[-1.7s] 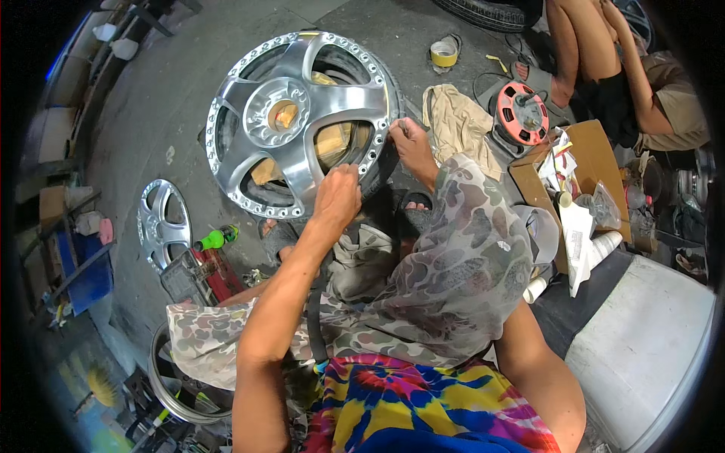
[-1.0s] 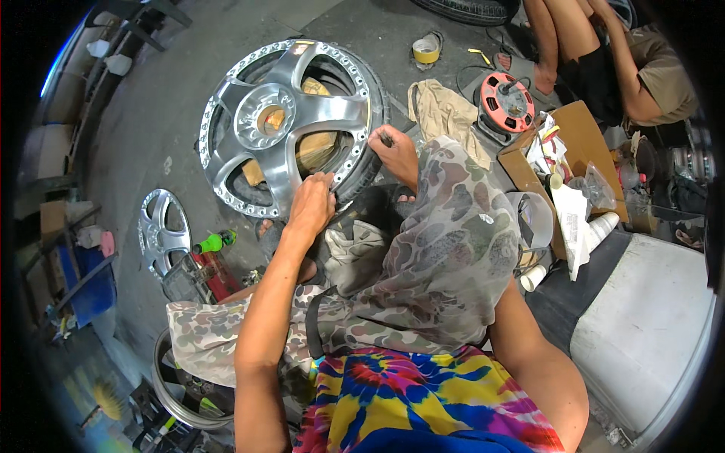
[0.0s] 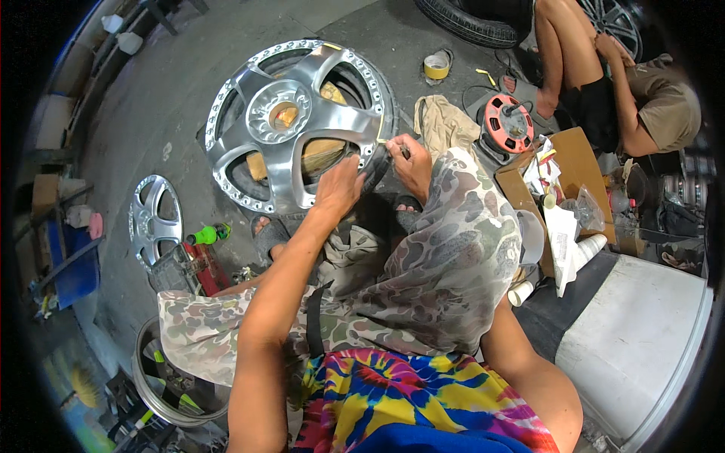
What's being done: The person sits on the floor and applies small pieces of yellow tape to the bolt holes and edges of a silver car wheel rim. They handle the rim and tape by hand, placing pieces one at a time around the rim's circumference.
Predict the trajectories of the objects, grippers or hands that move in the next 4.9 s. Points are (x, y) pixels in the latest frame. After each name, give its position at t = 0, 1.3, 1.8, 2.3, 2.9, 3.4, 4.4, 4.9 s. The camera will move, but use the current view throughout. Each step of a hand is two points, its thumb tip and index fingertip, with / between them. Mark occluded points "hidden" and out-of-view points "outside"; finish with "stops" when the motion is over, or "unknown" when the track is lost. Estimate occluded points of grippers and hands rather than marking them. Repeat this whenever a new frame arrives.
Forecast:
polished five-spoke wheel face: (289, 120) (280, 129) (276, 133) (271, 140) (274, 137) (281, 126) (287, 119) (270, 129)
small blade with yellow grip: (404, 151) hidden hidden hidden (366, 109) (371, 137) (425, 163) (400, 174)
yellow masking tape strip: (381, 136) (365, 94) (369, 118) (373, 130) hidden hidden (378, 145) (378, 145)
left hand: (364, 175)/(358, 157) (230, 192)/(234, 212) (202, 179)/(216, 203) (193, 176)/(207, 187) (191, 165)/(212, 178) (187, 118)/(205, 138) (288, 207)/(292, 194) (297, 217)/(291, 208)
right hand: (389, 143)/(393, 146) (373, 101)/(389, 107) (363, 122)/(369, 125) (399, 124)/(397, 136) (342, 113)/(351, 109) (347, 143)/(360, 143) (404, 161)/(404, 167) (387, 170)/(389, 175)

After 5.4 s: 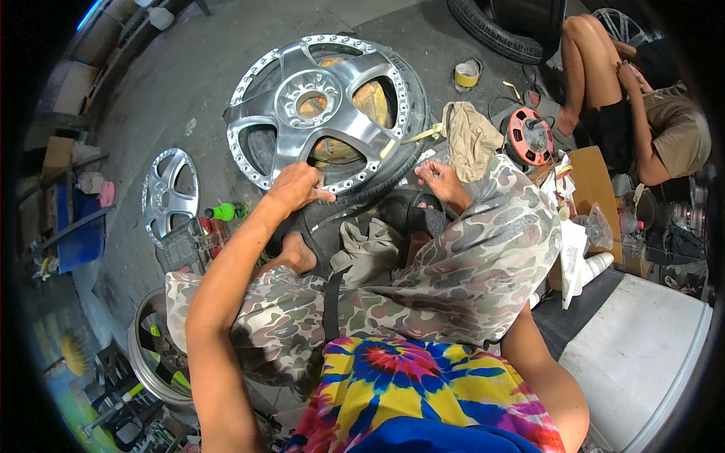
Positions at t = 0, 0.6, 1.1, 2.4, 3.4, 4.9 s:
small blade with yellow grip: (434, 171) hidden hidden hidden (409, 153) (444, 129)
yellow masking tape strip: (424, 134) (424, 134) (424, 134) (424, 134) (397, 120) (205, 105)
left hand: (331, 199)/(316, 186) (321, 198)/(315, 187) (323, 195)/(319, 192) (325, 190)/(325, 185) (381, 116)/(385, 106) (217, 116)/(229, 102)
right hand: (415, 168)/(419, 178) (418, 172)/(419, 180) (418, 171)/(419, 178) (421, 173)/(420, 180) (396, 151)/(399, 149) (430, 131)/(432, 128)

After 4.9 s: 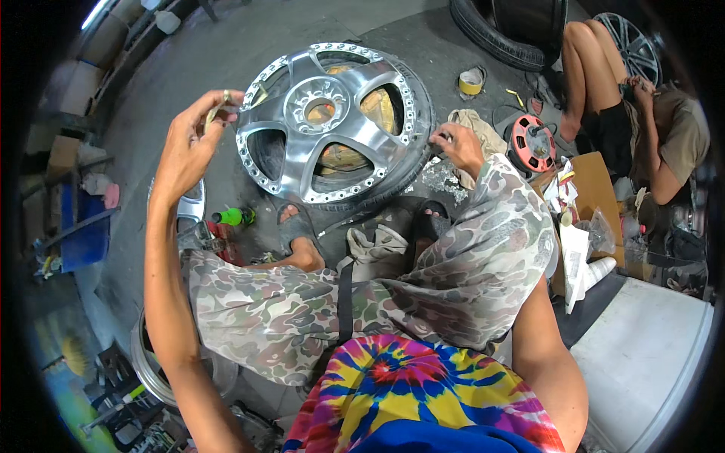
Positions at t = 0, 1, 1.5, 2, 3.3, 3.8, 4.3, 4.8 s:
yellow masking tape strip: (215, 111) (227, 142) (288, 113) (281, 37) hidden hidden hidden hidden
long masking tape strip: hidden (441, 27) (511, 4) (304, 62) hidden hidden hidden hidden
left hand: (226, 122)/(237, 109) (238, 138)/(231, 153) (301, 131)/(294, 102) (256, 53)/(257, 53) (271, 258)/(265, 253) (247, 258)/(249, 257) (241, 224)/(257, 224) (234, 151)/(257, 161)
right hand: (433, 140)/(435, 137) (480, 1)/(484, 7) outside (386, 92)/(409, 69) (417, 96)/(434, 102) (412, 79)/(418, 87) (393, 64)/(397, 81) (425, 92)/(431, 107)

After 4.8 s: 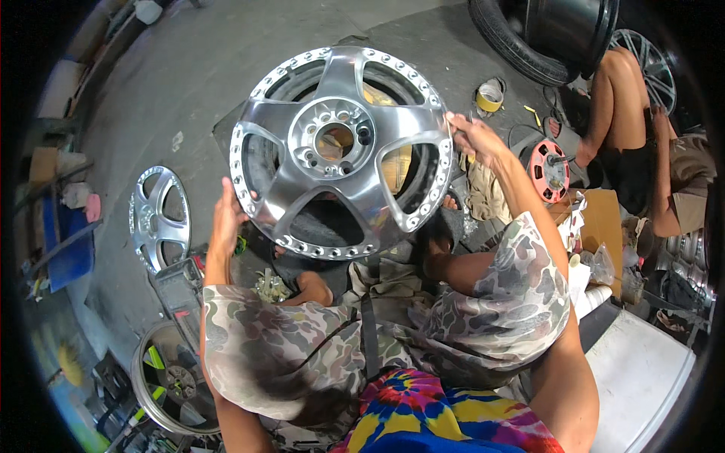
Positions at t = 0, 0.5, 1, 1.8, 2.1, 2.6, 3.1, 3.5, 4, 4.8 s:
small blade with yellow grip: hidden (461, 176) hidden hidden hidden (490, 163) hidden hidden hidden hidden
small masking tape scrap: hidden hidden hidden hidden hidden (441, 178) (239, 174) hidden hidden (293, 192)
left hand: (224, 179)/(250, 185) (217, 168)/(209, 149) (316, 280)/(301, 244) (309, 272)/(289, 244) (341, 253)/(326, 220) (428, 202)/(416, 183) (241, 179)/(246, 171) (275, 179)/(282, 185) (303, 205)/(280, 214) (277, 206)/(298, 184)
right hand: (445, 112)/(450, 130) (446, 130)/(444, 143) (448, 126)/(443, 132) (477, 166)/(476, 177) (491, 174)/(488, 184) (450, 166)/(446, 175) (477, 152)/(462, 156) (456, 155)/(448, 157) (449, 157)/(447, 154) (438, 191)/(442, 163)

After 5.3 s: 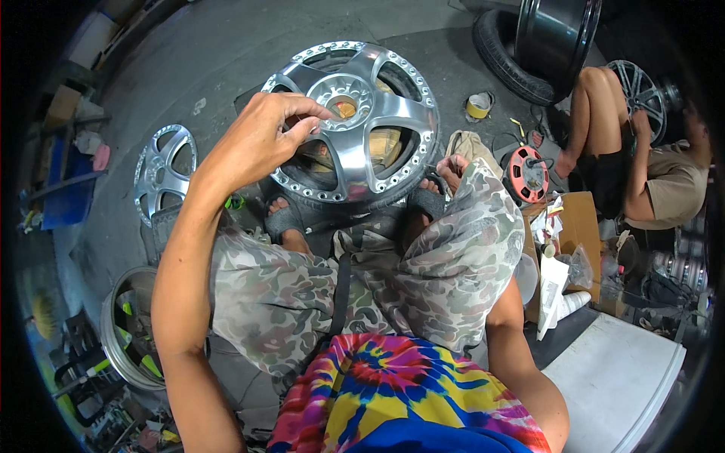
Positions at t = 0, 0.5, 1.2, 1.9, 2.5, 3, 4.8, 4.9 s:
left hand: (316, 122)/(326, 116) (368, 128)/(383, 111) (194, 146)/(217, 148) (268, 253)/(265, 256) (211, 246)/(220, 255) (266, 147)/(265, 155) (370, 182)/(358, 183) (372, 182)/(362, 182)
right hand: (447, 166)/(444, 164) (457, 134)/(450, 135) (459, 139)/(446, 132) (465, 138)/(463, 141) (490, 187)/(498, 195) (444, 122)/(448, 126) (381, 138)/(377, 130) (383, 138)/(380, 129)

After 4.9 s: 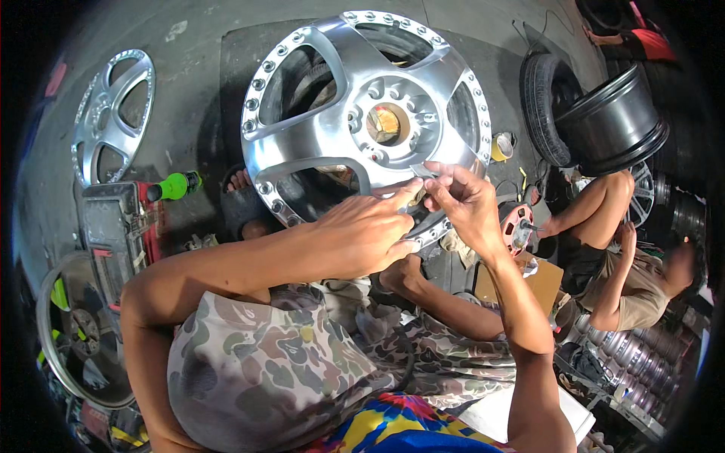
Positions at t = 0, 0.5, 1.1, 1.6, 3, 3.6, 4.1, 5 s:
small blade with yellow grip: (425, 176) (419, 208) (399, 208) (364, 192) (479, 138) (372, 231) (391, 204) (355, 190)
left hand: (410, 250)/(391, 237) (392, 254)/(371, 241) (377, 250)/(365, 234) (350, 228)/(341, 210) (329, 204)/(310, 204) (348, 202)/(344, 204) (371, 226)/(356, 221) (346, 210)/(325, 210)
right hand: (428, 184)/(424, 165) (412, 194)/(408, 172) (393, 198)/(399, 171) (360, 184)/(374, 157) (486, 122)/(474, 122) (371, 234)/(373, 226) (389, 199)/(395, 176) (355, 181)/(368, 160)

